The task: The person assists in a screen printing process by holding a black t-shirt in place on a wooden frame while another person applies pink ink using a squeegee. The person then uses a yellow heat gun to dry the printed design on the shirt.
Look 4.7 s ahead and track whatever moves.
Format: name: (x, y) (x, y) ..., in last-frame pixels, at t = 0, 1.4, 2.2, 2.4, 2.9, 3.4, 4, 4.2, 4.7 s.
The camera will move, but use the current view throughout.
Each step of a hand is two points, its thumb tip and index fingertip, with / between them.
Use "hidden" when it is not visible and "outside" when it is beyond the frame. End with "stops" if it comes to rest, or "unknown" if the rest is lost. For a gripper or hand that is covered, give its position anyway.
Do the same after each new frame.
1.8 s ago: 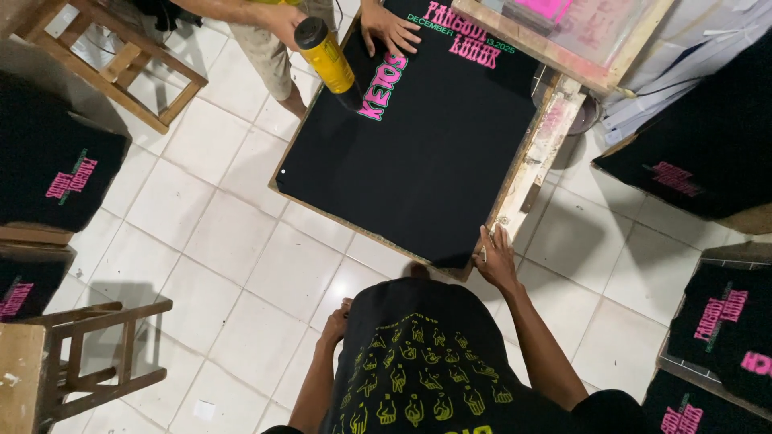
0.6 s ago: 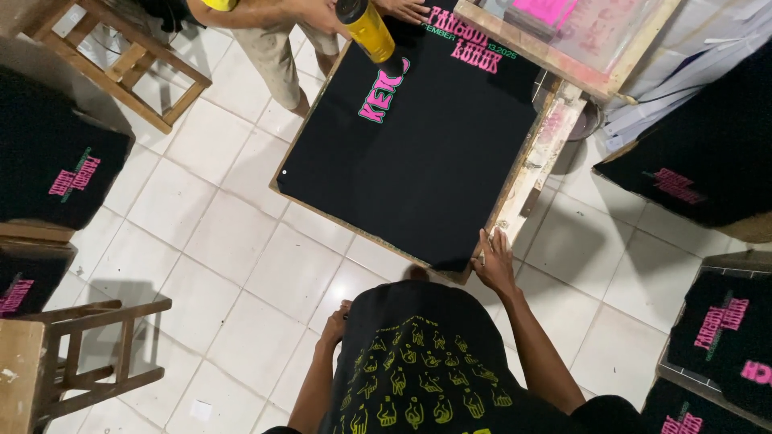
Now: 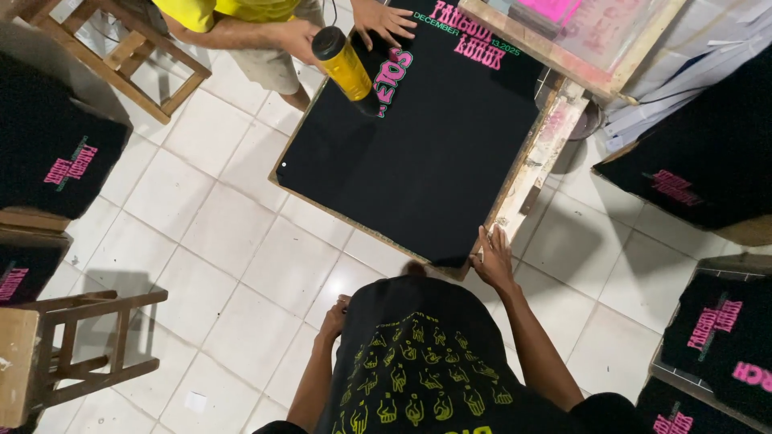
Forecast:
left hand: (355, 308)/(353, 305) (341, 297)/(343, 301) (309, 276)/(310, 276) (306, 278)/(307, 277) (314, 271)/(315, 271) (314, 272)/(316, 273) (310, 276)/(312, 278) stops
right hand: (469, 256)/(480, 225) (470, 257)/(480, 226) (474, 290)/(479, 283) (468, 271)/(477, 261) (445, 266)/(461, 246) (449, 264)/(465, 246) stops

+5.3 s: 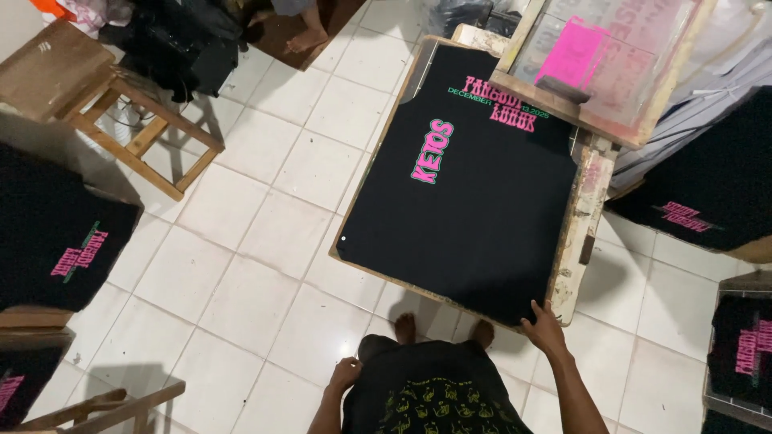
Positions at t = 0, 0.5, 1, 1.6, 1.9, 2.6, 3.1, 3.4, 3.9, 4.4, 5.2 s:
left hand: (362, 360)/(364, 362) (368, 353)/(369, 355) (379, 346)/(380, 347) (408, 392)/(392, 383) (419, 380)/(412, 371) unknown
right hand: (520, 317)/(533, 299) (519, 319)/(532, 300) (524, 315)/(531, 301) (543, 411)/(554, 412) (529, 411)/(537, 421) (430, 418)/(432, 415) (466, 421)/(470, 429) (497, 410)/(496, 415) (607, 405)/(603, 410) (651, 370)/(646, 376) (644, 199)/(635, 193)

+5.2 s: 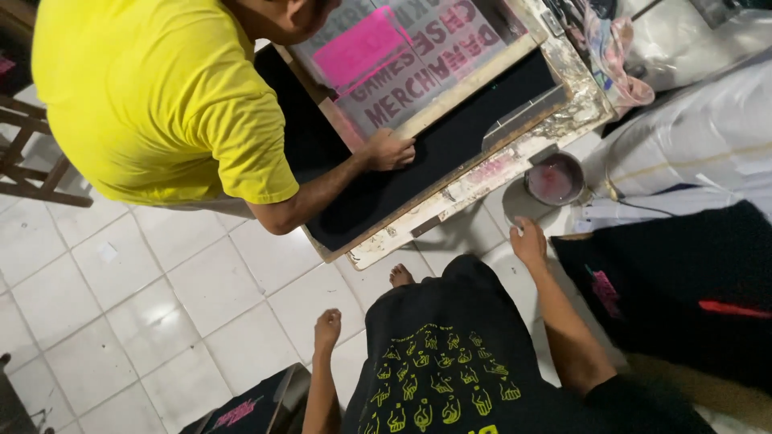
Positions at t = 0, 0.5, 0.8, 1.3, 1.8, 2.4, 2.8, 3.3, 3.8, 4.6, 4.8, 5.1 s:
left hand: (339, 311)/(340, 310) (376, 233)/(354, 216) (387, 234)/(366, 214) (500, 263)/(566, 231) (564, 283)/(609, 228) (470, 238)/(466, 226) (384, 255)/(367, 249) (388, 245)/(361, 227) (389, 249)/(362, 227) (406, 270)/(373, 252) stops
right hand: (514, 227)/(517, 219) (492, 142)/(491, 115) (483, 149)/(480, 126) (482, 150)/(478, 127) (480, 154)/(475, 129) (483, 158)/(476, 132) (481, 167)/(478, 137) (481, 172)/(477, 141) (481, 173)/(478, 142) (487, 201)/(493, 171) stops

